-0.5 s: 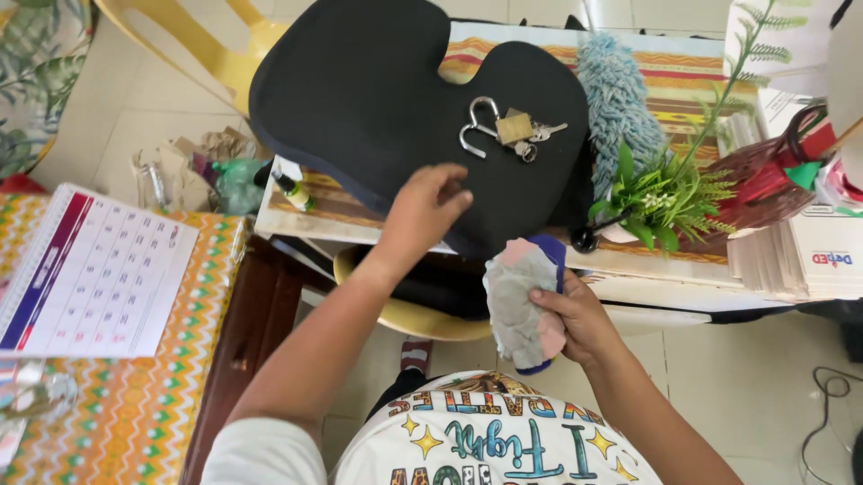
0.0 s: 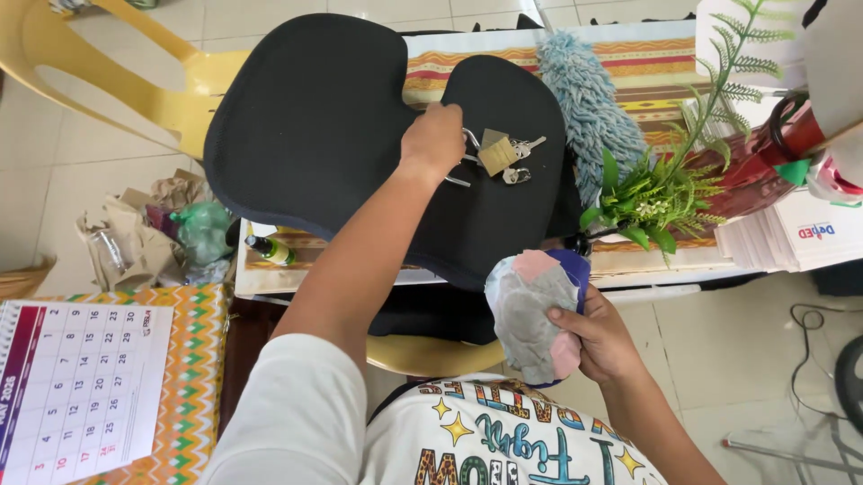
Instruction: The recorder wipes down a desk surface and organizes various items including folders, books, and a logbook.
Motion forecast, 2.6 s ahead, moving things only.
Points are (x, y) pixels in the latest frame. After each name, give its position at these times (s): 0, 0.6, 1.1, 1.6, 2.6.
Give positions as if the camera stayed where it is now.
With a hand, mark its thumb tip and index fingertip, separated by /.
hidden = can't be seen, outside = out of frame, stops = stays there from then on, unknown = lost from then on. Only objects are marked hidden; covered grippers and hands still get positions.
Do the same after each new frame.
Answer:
bunch of brass padlocks with keys: (496, 155) (482, 149) (338, 225) outside outside
gray, pink and blue cleaning cloth: (535, 314) (516, 293) (443, 329) outside outside
left hand: (461, 137)/(455, 125) (444, 138)/(443, 127) (295, 233)/(289, 228) outside outside
right hand: (549, 313)/(546, 275) (529, 287)/(524, 258) (451, 321)/(437, 284) outside outside

